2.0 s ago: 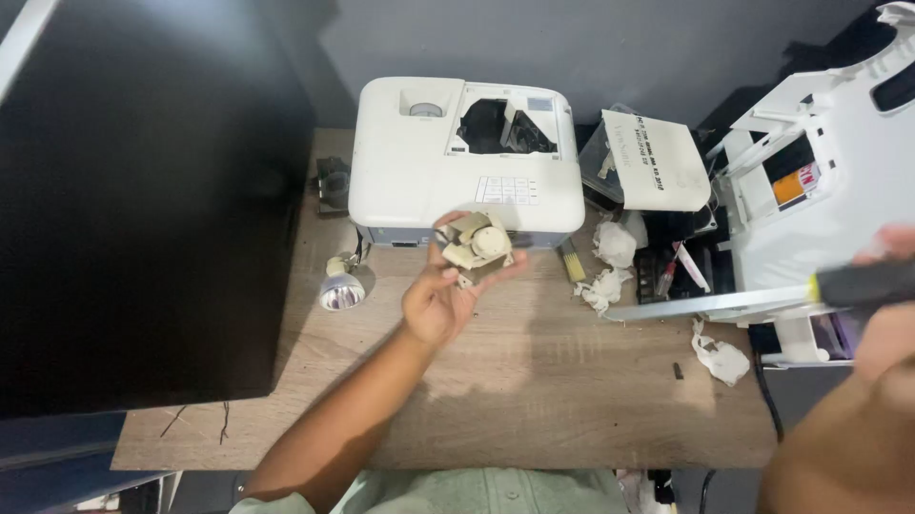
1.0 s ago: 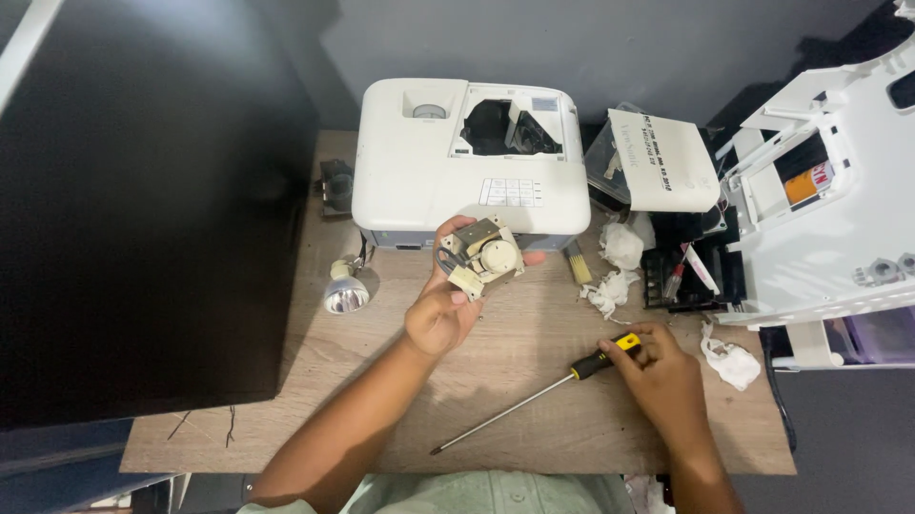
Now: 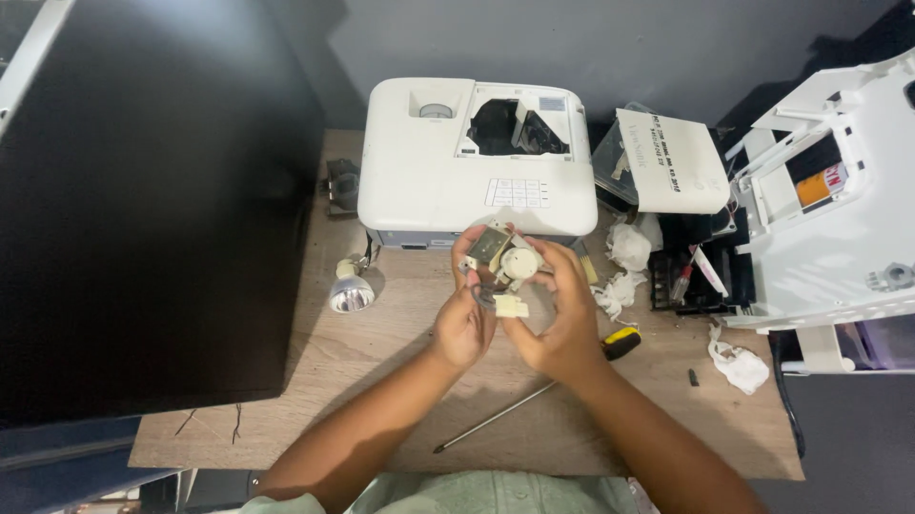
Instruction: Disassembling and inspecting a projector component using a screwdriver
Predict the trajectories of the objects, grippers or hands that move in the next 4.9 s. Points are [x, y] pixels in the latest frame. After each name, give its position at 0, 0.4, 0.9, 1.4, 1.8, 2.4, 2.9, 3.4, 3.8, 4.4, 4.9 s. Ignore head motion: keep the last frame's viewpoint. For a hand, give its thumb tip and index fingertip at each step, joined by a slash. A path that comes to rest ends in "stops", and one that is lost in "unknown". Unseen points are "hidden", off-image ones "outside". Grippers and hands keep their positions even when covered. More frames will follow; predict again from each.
projector lamp module with metal housing and connector: [505, 263] [514, 273] [531, 265] [535, 267] [536, 267] [531, 273] [525, 276] [525, 278] [527, 280] [522, 280] [519, 281]
left hand: [473, 274]/[483, 229] [483, 283]/[499, 234] [524, 316]/[510, 237] [534, 308]/[531, 235] [537, 320]/[526, 241] [533, 316]/[527, 236] [521, 329]/[528, 238] [523, 333]/[531, 242] [522, 329]/[530, 242] [521, 340]/[536, 242] [514, 328]/[532, 240]
right hand: [501, 308]/[532, 241] [517, 313]/[541, 248] [530, 315]/[549, 248] [541, 307]/[555, 251] [543, 302]/[558, 252] [542, 304]/[555, 256] [533, 309]/[555, 262] [529, 311]/[552, 259] [534, 314]/[554, 261] [532, 315]/[548, 263] [531, 313]/[542, 261]

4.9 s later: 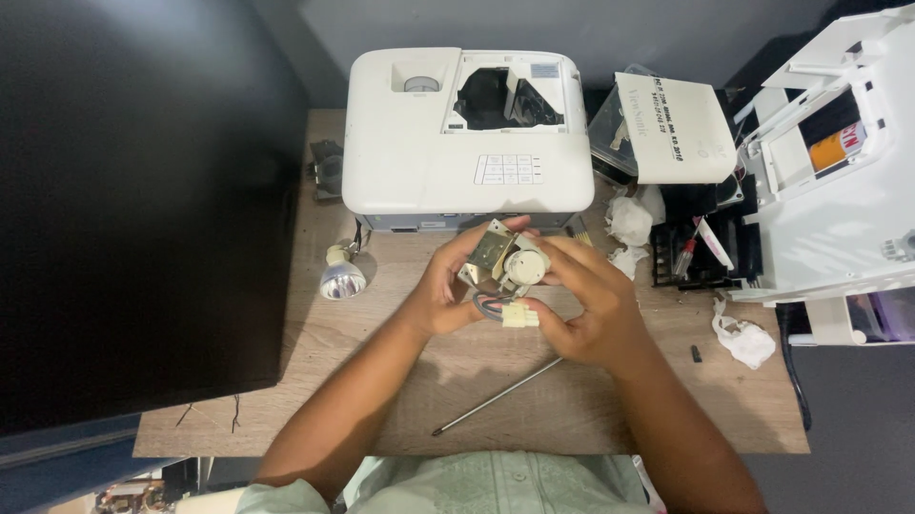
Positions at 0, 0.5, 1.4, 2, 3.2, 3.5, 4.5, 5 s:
projector lamp module with metal housing and connector: [505, 263] [499, 263] [483, 260] [485, 265] [483, 259] [486, 257] stops
left hand: [501, 312]/[519, 219] [502, 308]/[517, 219] [502, 308]/[499, 221] [512, 320]/[506, 230] [513, 294]/[497, 225] [514, 290]/[500, 223] [514, 297]/[505, 228] [516, 298]/[502, 230]

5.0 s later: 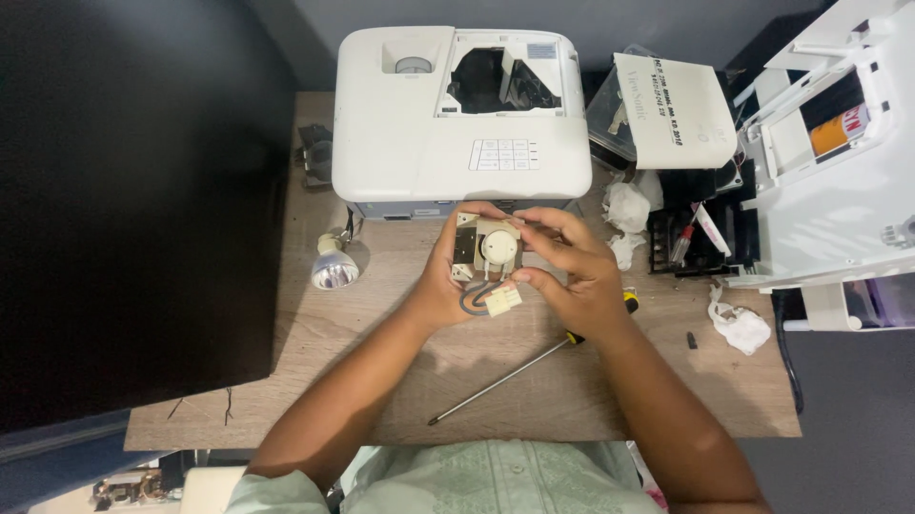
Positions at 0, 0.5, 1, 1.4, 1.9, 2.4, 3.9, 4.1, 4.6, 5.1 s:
projector lamp module with metal housing and connector: [488, 250] [489, 244] [486, 234] [492, 235] [498, 247] [504, 280] [514, 253] [514, 261] stops
left hand: [514, 288]/[499, 217] [508, 284]/[495, 212] [493, 256]/[482, 198] [496, 253]/[478, 196] [497, 266]/[495, 208] [481, 295]/[527, 254] [502, 255]/[513, 220] [498, 254]/[514, 227] [489, 240]/[514, 251] [486, 237]/[505, 244]
right hand: [513, 271]/[520, 227] [517, 264]/[521, 221] [518, 266]/[527, 243] [518, 265]/[521, 249] [518, 285]/[520, 269] [505, 327]/[496, 301] [521, 281]/[529, 246] [512, 291]/[524, 249] [500, 297]/[518, 246] [500, 290]/[513, 246]

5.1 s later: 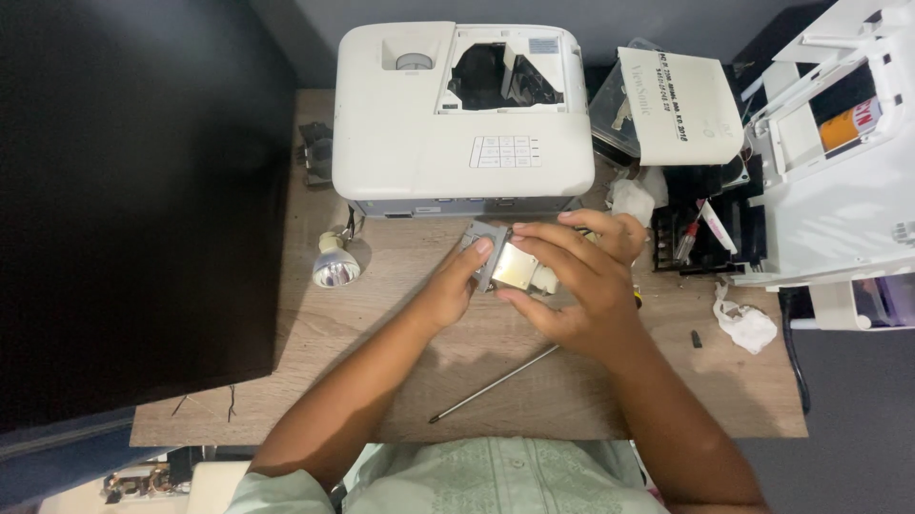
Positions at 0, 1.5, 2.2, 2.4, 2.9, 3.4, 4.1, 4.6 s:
projector lamp module with metal housing and connector: [509, 261] [510, 263] [508, 261] [507, 260] [514, 269] [517, 275] [520, 283] [509, 272]
left hand: [484, 233]/[504, 240] [486, 243]/[512, 233] [484, 247]/[512, 225] [491, 251]/[513, 223] [499, 261]/[517, 229] [504, 265]/[520, 238] [513, 268]/[530, 241] [502, 265]/[522, 229]
right hand: [497, 286]/[510, 241] [500, 288]/[513, 244] [499, 290]/[515, 244] [520, 276]/[524, 240] [528, 251]/[530, 241] [527, 250]/[534, 246] [527, 264]/[538, 253] [517, 257]/[529, 253]

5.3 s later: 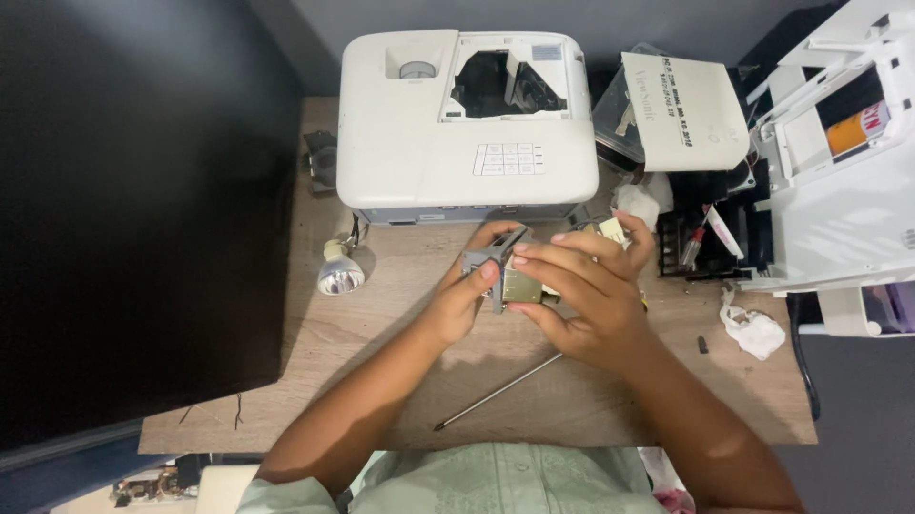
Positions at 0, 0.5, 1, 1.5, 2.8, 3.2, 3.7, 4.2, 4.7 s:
left hand: [495, 266]/[518, 233] [491, 266]/[520, 232] [489, 264]/[520, 231] [492, 275]/[524, 234] [511, 269]/[525, 222] [511, 268]/[523, 221] [509, 265]/[526, 218] [497, 256]/[521, 224] [499, 267]/[513, 253]
right hand: [505, 301]/[521, 267] [505, 298]/[515, 268] [506, 294]/[512, 264] [506, 306]/[517, 278] [517, 302]/[528, 256] [514, 302]/[520, 258] [513, 300]/[516, 259] [510, 293]/[515, 255] [476, 350]/[511, 271]

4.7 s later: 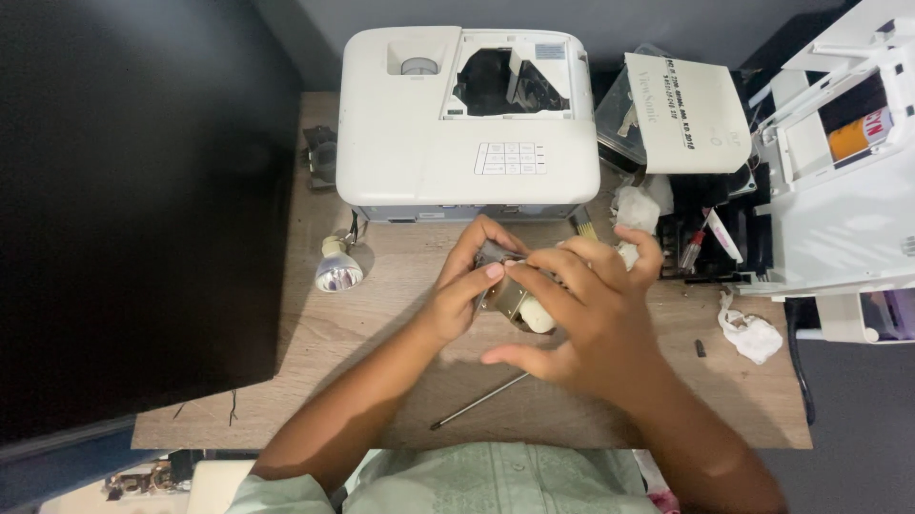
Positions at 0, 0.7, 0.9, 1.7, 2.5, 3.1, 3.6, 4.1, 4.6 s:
right hand: [475, 351]/[512, 271] [532, 287]/[531, 275] [534, 284]/[531, 267] [538, 276]/[534, 280] [537, 272]/[534, 266] [531, 272]/[529, 257] [530, 272]/[531, 255] [523, 270]/[519, 255] [528, 279]/[526, 265]

